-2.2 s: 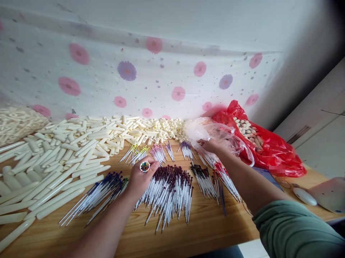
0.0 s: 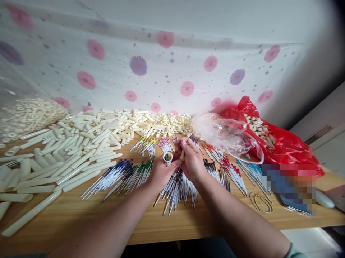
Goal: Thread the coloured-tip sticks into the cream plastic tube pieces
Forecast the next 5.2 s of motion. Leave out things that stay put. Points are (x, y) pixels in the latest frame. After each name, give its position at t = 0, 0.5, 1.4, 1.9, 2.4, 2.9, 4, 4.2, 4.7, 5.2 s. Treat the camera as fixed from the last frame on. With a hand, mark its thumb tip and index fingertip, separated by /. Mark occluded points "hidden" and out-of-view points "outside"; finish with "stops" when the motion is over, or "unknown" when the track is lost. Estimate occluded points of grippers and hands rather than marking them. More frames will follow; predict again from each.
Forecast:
cream slotted tube with coloured sticks: (168, 158) (157, 151) (152, 148) (152, 150) (153, 150) (153, 150) (154, 152) (154, 161) (165, 156) (167, 160)
small cream end plug: (183, 155) (179, 154) (174, 153) (174, 154) (174, 153) (174, 152) (174, 154) (174, 155) (192, 155) (180, 159)
left hand: (183, 160)/(181, 160) (174, 155)/(173, 155) (173, 154)/(167, 154) (172, 154)/(168, 154) (172, 153)/(168, 153) (172, 154)/(169, 154) (171, 154)/(169, 156) (170, 154)/(169, 156) (166, 155)/(171, 155) (169, 158)/(172, 158)
right hand: (181, 142)/(181, 147) (183, 148)/(180, 145) (176, 154)/(177, 157) (177, 152)/(179, 157) (177, 152)/(179, 157) (179, 151)/(182, 159) (176, 153)/(179, 161) (175, 151)/(180, 162) (199, 157)/(200, 155) (184, 165)/(183, 163)

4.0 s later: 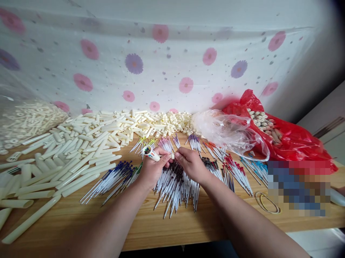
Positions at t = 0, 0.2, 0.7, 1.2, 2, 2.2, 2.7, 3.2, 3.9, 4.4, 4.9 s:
cream slotted tube with coloured sticks: (152, 154) (153, 163) (164, 157) (167, 161) (172, 158) (173, 157) (173, 157) (171, 157) (214, 165) (265, 108) hidden
small cream end plug: (172, 155) (173, 156) (190, 157) (177, 162) (180, 150) (181, 148) (181, 148) (177, 146) (232, 151) hidden hidden
left hand: (170, 155)/(168, 157) (169, 155)/(168, 158) (166, 157)/(170, 156) (168, 159)/(171, 159) (176, 162)/(173, 166) (178, 161)/(175, 165) (177, 160)/(173, 165) (182, 164)/(175, 170) (185, 170)/(184, 172) (174, 156)/(173, 161) (173, 156)/(173, 161)
right hand: (175, 154)/(178, 162) (174, 152)/(179, 164) (198, 159)/(198, 158) (182, 169)/(180, 167) (183, 150)/(182, 151) (180, 153)/(181, 145) (176, 157)/(180, 146) (183, 154)/(177, 142) (236, 148)/(233, 148) (278, 103)/(278, 103) (252, 98)/(251, 98)

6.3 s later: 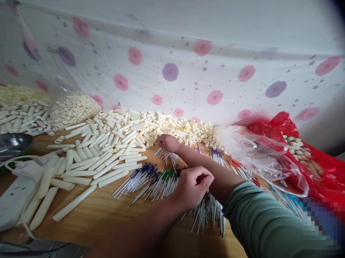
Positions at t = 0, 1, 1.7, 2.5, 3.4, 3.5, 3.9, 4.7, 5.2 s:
cream slotted plastic tube: hidden hidden (217, 171) (211, 172) (224, 192) (224, 194) (221, 191) (218, 185) (222, 191)
left hand: (212, 177)/(213, 184) (187, 157)/(186, 152) (218, 176)/(214, 178) (211, 177)/(209, 177) (220, 195)/(213, 199) (222, 197)/(213, 202) (219, 194)/(212, 193) (219, 191)/(210, 194) (220, 194)/(212, 197)
right hand: (158, 143)/(156, 143) (173, 156)/(173, 156) (225, 160)/(214, 150) (216, 174)/(216, 171) (234, 172)/(217, 156) (234, 172)/(216, 158) (225, 178)/(210, 168) (234, 166)/(223, 167) (227, 170)/(212, 164)

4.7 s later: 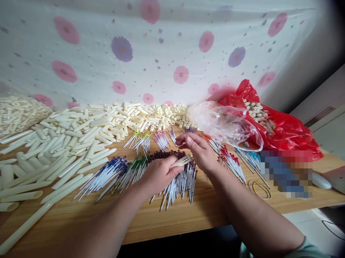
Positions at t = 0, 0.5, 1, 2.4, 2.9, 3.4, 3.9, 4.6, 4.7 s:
cream slotted plastic tube: (181, 162) (182, 166) (182, 165) (176, 165) (178, 169) (168, 168) (121, 134) (120, 135) (135, 140)
yellow-tipped stick: hidden hidden hidden hidden hidden hidden (141, 128) (143, 139) (143, 141)
left hand: (181, 167)/(174, 172) (183, 170)/(178, 174) (184, 169)/(181, 172) (179, 169)/(177, 168) (174, 174)/(172, 170) (166, 175)/(163, 173) (126, 139)/(126, 142) (131, 139)/(129, 143) (142, 145)/(139, 147)
right hand: (186, 140)/(179, 143) (180, 145)/(168, 143) (180, 145)/(170, 145) (179, 166)/(183, 163) (179, 172)/(184, 169) (172, 167)/(175, 167) (145, 128)/(141, 128) (145, 138)/(145, 139) (147, 144)/(147, 146)

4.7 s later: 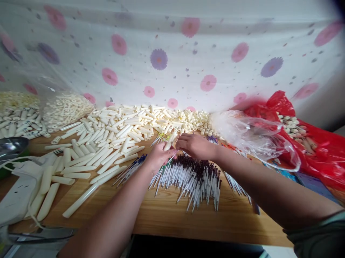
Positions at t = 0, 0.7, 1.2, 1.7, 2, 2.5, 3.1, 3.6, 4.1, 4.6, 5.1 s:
cream slotted plastic tube: (170, 141) (198, 149) (203, 155) (201, 166) (202, 167) (205, 165) (206, 159) (205, 157) (202, 154) (210, 172) (212, 174)
yellow-tipped stick: (176, 143) (208, 154) (211, 166) (250, 170) (240, 171) (238, 168) (224, 160) (209, 157) (206, 155) hidden hidden
left hand: (176, 147)/(172, 148) (208, 159)/(202, 161) (212, 167)/(208, 173) (211, 168)/(203, 170) (211, 168)/(206, 170) (213, 169)/(208, 165) (208, 165)/(205, 158) (202, 160)/(200, 153) (197, 157)/(196, 151) (204, 172)/(203, 175) (203, 172)/(204, 175)
right hand: (179, 146)/(178, 148) (214, 154)/(209, 150) (218, 162)/(213, 160) (289, 174)/(286, 174) (259, 178)/(255, 183) (249, 176)/(250, 174) (226, 162)/(229, 164) (219, 159)/(219, 161) (220, 157)/(217, 157) (193, 143)/(192, 142) (189, 145)/(191, 142)

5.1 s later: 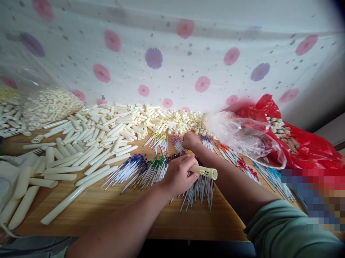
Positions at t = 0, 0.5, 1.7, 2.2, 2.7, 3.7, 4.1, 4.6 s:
cream slotted plastic tube: (203, 171) (199, 165) (174, 145) (181, 149) (187, 157) (193, 154) (191, 150) (176, 137)
pink-tipped stick: hidden hidden (191, 161) (196, 168) (231, 162) (204, 154) hidden hidden
left hand: (195, 170)/(195, 172) (191, 165)/(191, 169) (191, 150)/(186, 151) (200, 163)/(198, 165) (197, 157)/(192, 161) (194, 156)/(192, 151) (189, 152)/(185, 146) (174, 141)/(175, 143)
right hand: (182, 144)/(184, 141) (182, 144)/(185, 141) (192, 164)/(191, 153) (202, 156)/(199, 155) (258, 168)/(262, 166) (209, 156)/(208, 157) (204, 151)/(202, 153) (202, 140)/(200, 139)

